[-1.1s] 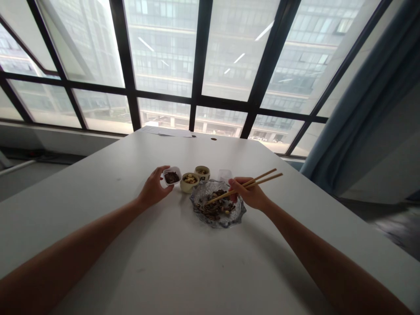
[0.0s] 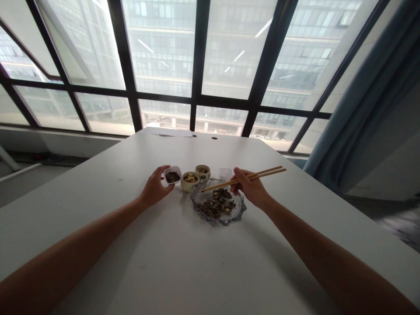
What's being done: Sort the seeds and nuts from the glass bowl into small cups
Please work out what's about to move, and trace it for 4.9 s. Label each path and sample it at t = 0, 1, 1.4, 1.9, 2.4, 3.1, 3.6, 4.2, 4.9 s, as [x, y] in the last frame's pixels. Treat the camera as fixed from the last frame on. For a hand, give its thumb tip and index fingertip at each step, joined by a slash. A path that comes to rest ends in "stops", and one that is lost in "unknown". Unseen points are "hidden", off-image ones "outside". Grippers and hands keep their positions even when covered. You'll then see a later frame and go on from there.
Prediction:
pair of wooden chopsticks: [243, 179] [268, 172] [262, 172] [266, 173] [253, 180] stops
right hand: [234, 169]/[232, 182] [253, 159]/[249, 170] [244, 164]/[244, 178] [246, 164]/[247, 181] [234, 177]/[239, 189] [237, 173]/[241, 186] [237, 174]/[242, 187] [238, 174]/[244, 187] [235, 175]/[241, 188]

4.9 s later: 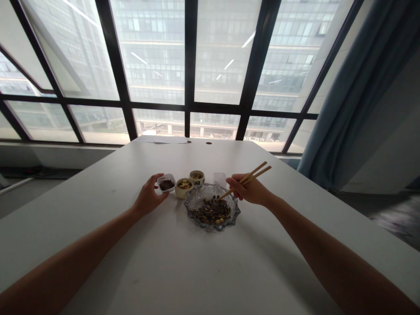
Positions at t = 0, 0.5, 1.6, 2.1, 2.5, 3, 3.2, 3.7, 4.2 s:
pair of wooden chopsticks: [244, 181] [253, 173] [245, 182] [245, 180] [250, 174] [252, 175] [246, 175] [189, 168] [244, 174]
right hand: [226, 180]/[234, 191] [246, 157]/[243, 174] [226, 179]/[231, 193] [228, 173]/[234, 188] [239, 162]/[240, 179] [238, 164]/[238, 180] [232, 163]/[229, 179] [174, 161]/[181, 173] [230, 161]/[227, 179]

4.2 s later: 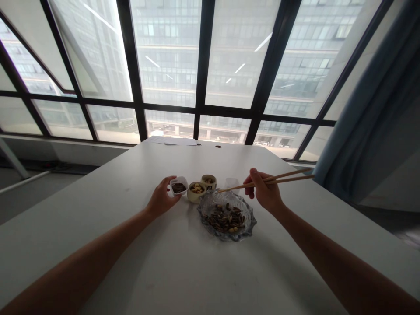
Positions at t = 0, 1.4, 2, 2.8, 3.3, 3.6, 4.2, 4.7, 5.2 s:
pair of wooden chopsticks: [264, 182] [266, 189] [272, 186] [267, 188] [274, 183] [273, 183] [255, 169] [228, 162] [252, 190]
right hand: [250, 168]/[245, 186] [245, 182]/[249, 197] [255, 178]/[259, 196] [249, 182]/[256, 197] [263, 171]/[262, 189] [265, 170]/[260, 189] [247, 155]/[237, 174] [214, 151]/[211, 168] [236, 180]/[235, 199]

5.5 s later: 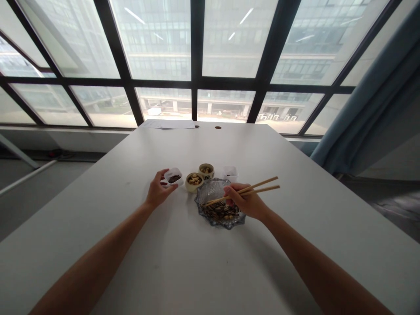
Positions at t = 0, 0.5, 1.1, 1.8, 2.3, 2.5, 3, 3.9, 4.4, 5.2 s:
pair of wooden chopsticks: [241, 193] [241, 194] [243, 196] [251, 192] [252, 193] [252, 193] [252, 194] [251, 192] [235, 185] [249, 186]
left hand: [177, 184]/[169, 171] [178, 186]/[170, 172] [179, 187]/[172, 173] [178, 191]/[168, 172] [181, 194]/[169, 172] [181, 194]/[170, 172] [180, 190]/[169, 173] [177, 191]/[170, 177] stops
right hand: [224, 188]/[227, 200] [223, 188]/[225, 198] [232, 186]/[231, 199] [245, 181]/[238, 192] [247, 182]/[239, 192] [248, 182]/[239, 192] [249, 183]/[240, 193] [248, 180]/[240, 190] [230, 172]/[222, 183] [245, 173]/[240, 189]

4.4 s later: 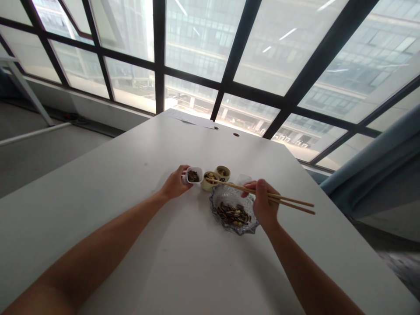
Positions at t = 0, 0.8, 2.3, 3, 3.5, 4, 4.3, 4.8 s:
pair of wooden chopsticks: [262, 193] [271, 198] [268, 197] [270, 195] [237, 176] [269, 190] [272, 201] [271, 198]
right hand: [261, 180]/[247, 188] [271, 185]/[259, 199] [270, 184]/[261, 194] [273, 180]/[266, 191] [230, 164]/[222, 175] [268, 176]/[255, 191] [262, 189]/[258, 203] [265, 184]/[259, 198]

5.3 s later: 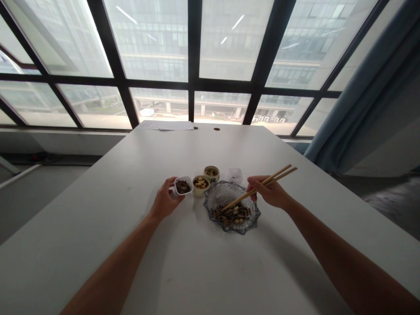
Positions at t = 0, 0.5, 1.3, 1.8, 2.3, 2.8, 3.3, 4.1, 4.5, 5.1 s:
pair of wooden chopsticks: [258, 188] [262, 184] [282, 175] [278, 175] [284, 175] [279, 184] [274, 187] [280, 172] [288, 170] [283, 175]
right hand: [248, 179]/[248, 193] [255, 173]/[253, 186] [276, 162]/[267, 172] [267, 165]/[263, 175] [272, 164]/[266, 175] [265, 176]/[264, 190] [260, 181]/[262, 192] [281, 156]/[274, 171] [292, 155]/[279, 167] [279, 161]/[268, 174]

